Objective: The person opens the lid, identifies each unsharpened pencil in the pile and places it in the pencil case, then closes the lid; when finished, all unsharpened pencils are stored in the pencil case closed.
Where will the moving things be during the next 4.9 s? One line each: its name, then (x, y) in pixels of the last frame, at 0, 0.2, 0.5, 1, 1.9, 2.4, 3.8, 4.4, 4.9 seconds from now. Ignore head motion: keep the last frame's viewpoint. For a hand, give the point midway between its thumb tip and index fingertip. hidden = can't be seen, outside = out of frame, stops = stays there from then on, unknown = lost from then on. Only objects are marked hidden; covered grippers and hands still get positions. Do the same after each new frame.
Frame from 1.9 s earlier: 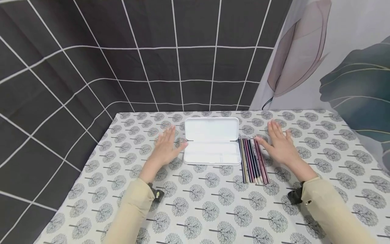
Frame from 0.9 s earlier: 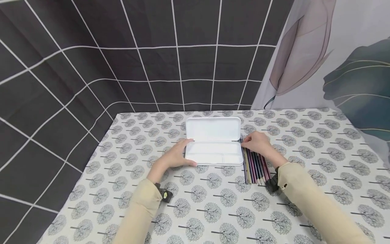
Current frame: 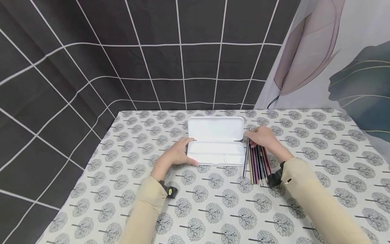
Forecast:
dark blue unsharpened pencil: (247, 155) (250, 144) (254, 126) (237, 132) (216, 151) stops
yellow unsharpened pencil: (250, 161) (250, 161) (250, 161) (250, 161) (250, 161) (250, 161) (250, 161) (249, 159) (254, 148)
right hand: (251, 137) (255, 128) (260, 113) (238, 124) (222, 151) (222, 152) (252, 157) (252, 160) (255, 148)

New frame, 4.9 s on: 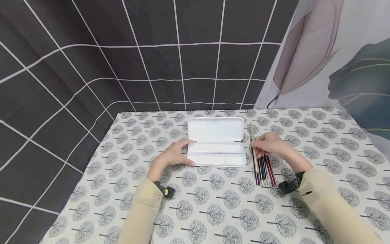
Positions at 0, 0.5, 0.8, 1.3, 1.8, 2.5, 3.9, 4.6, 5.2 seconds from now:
yellow unsharpened pencil: (254, 148) (241, 127) (227, 137) (217, 150) stops
dark striped unsharpened pencil: (255, 163) (255, 163) (255, 163) (255, 163) (255, 163) (255, 163) (253, 138) (238, 129) (217, 143)
right hand: (256, 148) (243, 132) (231, 141) (225, 152) (230, 150) (255, 146) (256, 126) (240, 127) (228, 148)

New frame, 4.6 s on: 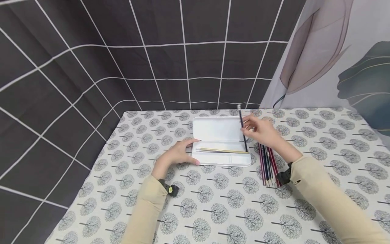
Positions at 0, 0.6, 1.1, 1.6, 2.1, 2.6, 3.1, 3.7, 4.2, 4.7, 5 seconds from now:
dark striped unsharpened pencil: (243, 129) (222, 142) (221, 149) stops
pink-red unsharpened pencil: (262, 162) (262, 162) (262, 162) (262, 162) (262, 162) (260, 161) (259, 159) (260, 137) (246, 122) (232, 133) (223, 141)
right hand: (245, 127) (233, 148) (231, 150) (242, 146) (262, 149) (261, 152) (262, 153) (264, 130) (249, 119) (234, 135) (230, 145)

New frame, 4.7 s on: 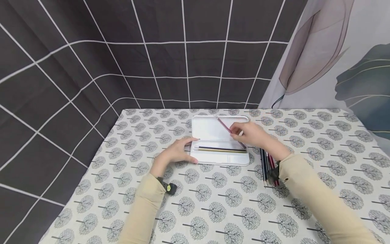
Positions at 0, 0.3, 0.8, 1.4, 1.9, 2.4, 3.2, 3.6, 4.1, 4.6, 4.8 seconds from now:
pink-red unsharpened pencil: (231, 133) (222, 140) (221, 146) stops
red striped unsharpened pencil: (271, 163) (271, 163) (271, 163) (271, 163) (271, 163) (271, 163) (269, 160) (271, 157) (267, 133) (248, 119) (238, 126)
right hand: (233, 134) (229, 144) (229, 148) (242, 144) (267, 150) (273, 155) (270, 155) (272, 152) (270, 130) (251, 120) (242, 126)

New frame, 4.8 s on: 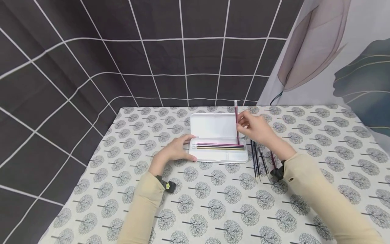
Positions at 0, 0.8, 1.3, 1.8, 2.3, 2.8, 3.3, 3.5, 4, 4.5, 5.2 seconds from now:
red striped unsharpened pencil: (237, 123) (219, 142) stops
red striped unsharpened pencil: (272, 158) (272, 158) (272, 158) (272, 158) (272, 158) (272, 158) (274, 158) (275, 157) (275, 141) (264, 115) (226, 133)
right hand: (240, 124) (222, 144) (222, 144) (222, 146) (249, 145) (272, 150) (276, 158) (277, 158) (277, 143) (262, 121) (230, 135)

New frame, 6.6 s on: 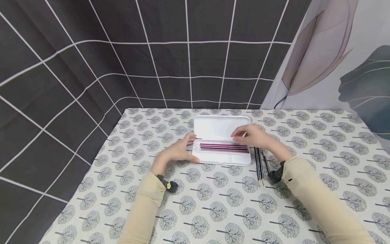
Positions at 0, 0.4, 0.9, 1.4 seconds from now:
white hinged pencil case: (222, 140) (222, 140) (222, 141) (222, 151)
left hand: (200, 147) (195, 120) (198, 122) (197, 157)
right hand: (236, 138) (246, 117) (250, 126) (251, 156)

